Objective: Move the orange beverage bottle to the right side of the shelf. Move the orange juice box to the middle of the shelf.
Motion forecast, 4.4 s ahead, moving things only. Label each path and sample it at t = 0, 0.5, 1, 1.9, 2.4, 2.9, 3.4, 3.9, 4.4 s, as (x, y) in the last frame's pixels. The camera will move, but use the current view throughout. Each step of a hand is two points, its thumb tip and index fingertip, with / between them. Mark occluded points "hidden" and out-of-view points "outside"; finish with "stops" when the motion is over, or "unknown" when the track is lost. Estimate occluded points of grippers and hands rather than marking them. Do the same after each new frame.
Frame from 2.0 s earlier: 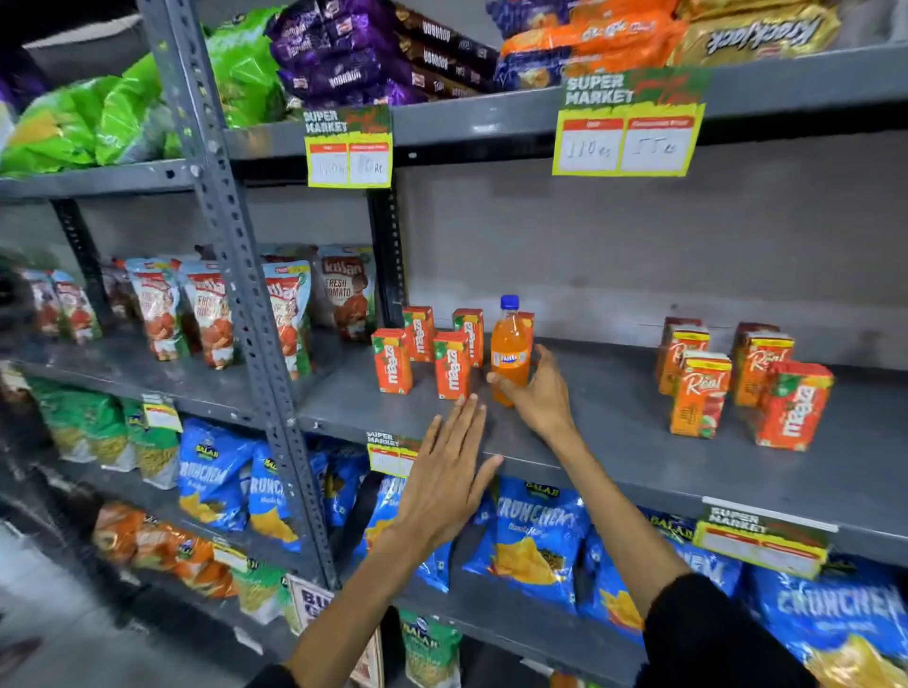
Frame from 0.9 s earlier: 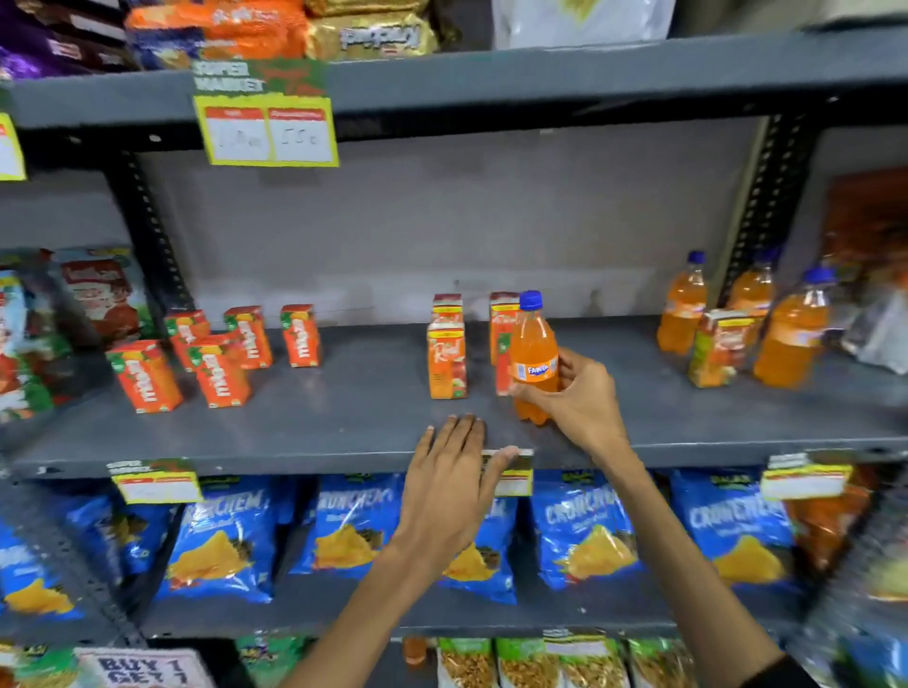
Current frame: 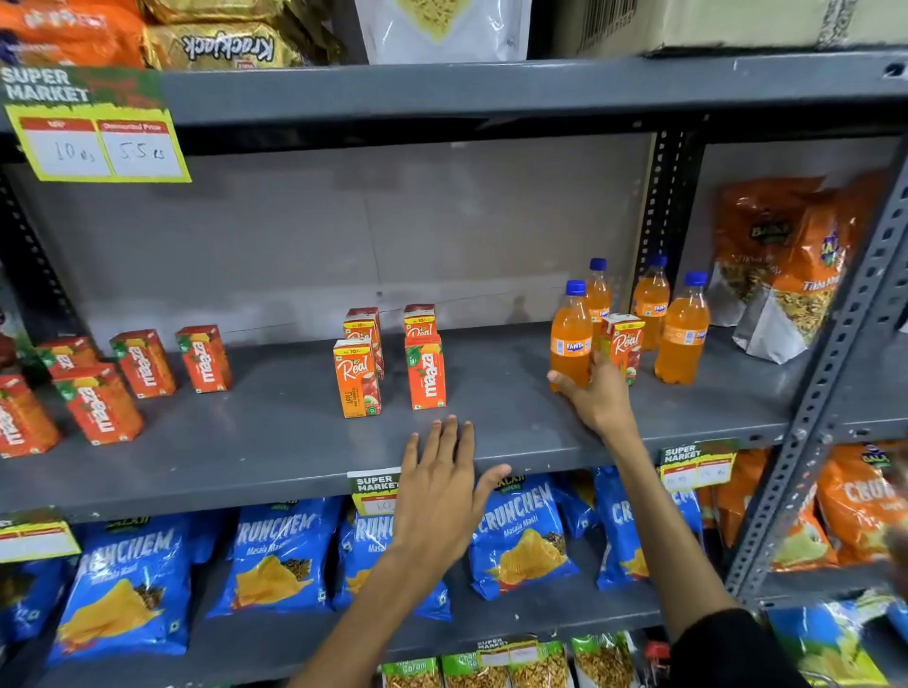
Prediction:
orange Maaza juice box: (426, 372) (426, 372) (431, 365) (181, 389) (176, 391) stops
orange Real juice box: (623, 348) (623, 348) (623, 348) (623, 348) (623, 348) (623, 348) (623, 348) (620, 345) (586, 383)
left hand: (499, 459)/(458, 439) (445, 455)/(415, 444) (418, 469)/(384, 440) (177, 502)/(164, 475) (184, 505)/(164, 464) (234, 490)/(215, 470) (458, 459)/(418, 448) (496, 457)/(453, 440) (471, 461)/(441, 442)
right hand: (551, 373)/(575, 354) (450, 405)/(486, 377) (404, 384)/(427, 378) (130, 411)/(175, 403) (133, 413)/(187, 392) (214, 408)/(255, 391) (576, 372)/(603, 349) (599, 368)/(631, 349) (557, 402)/(595, 394)

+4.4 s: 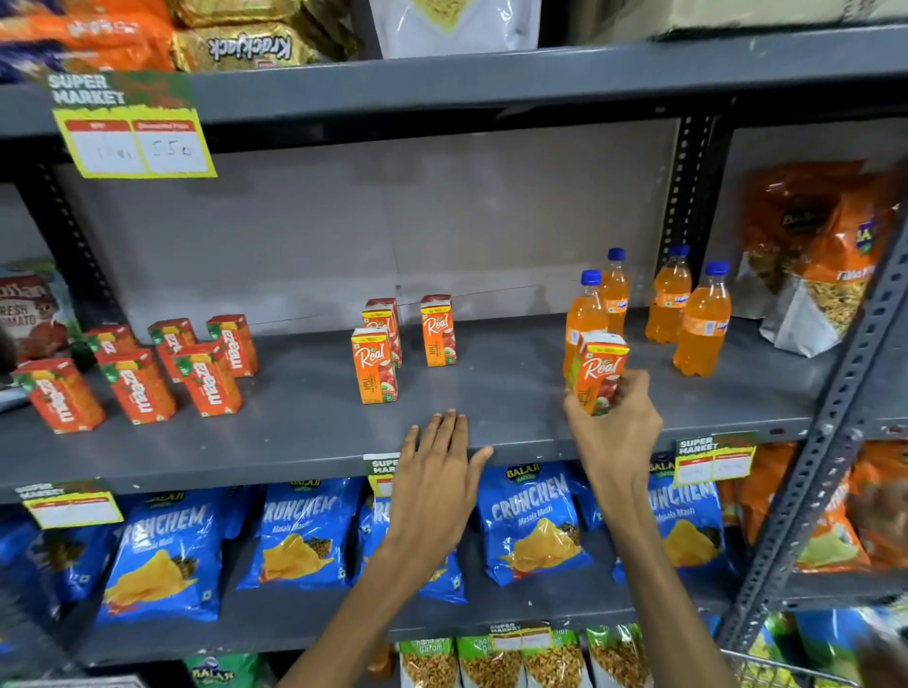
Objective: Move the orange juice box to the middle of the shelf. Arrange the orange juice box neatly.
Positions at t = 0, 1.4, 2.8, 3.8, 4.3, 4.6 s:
orange Real juice box: (599, 373) (440, 361) stops
left hand: (481, 447)/(453, 429) (302, 471)/(305, 459) (155, 403)/(133, 409) (411, 392)/(354, 377) (394, 392)/(352, 376) (398, 389)/(350, 372)
right hand: (568, 391)/(607, 384) (314, 416)/(334, 394) (176, 416)/(233, 380) (419, 394)/(476, 365) (417, 389)/(460, 367) (413, 392)/(461, 366)

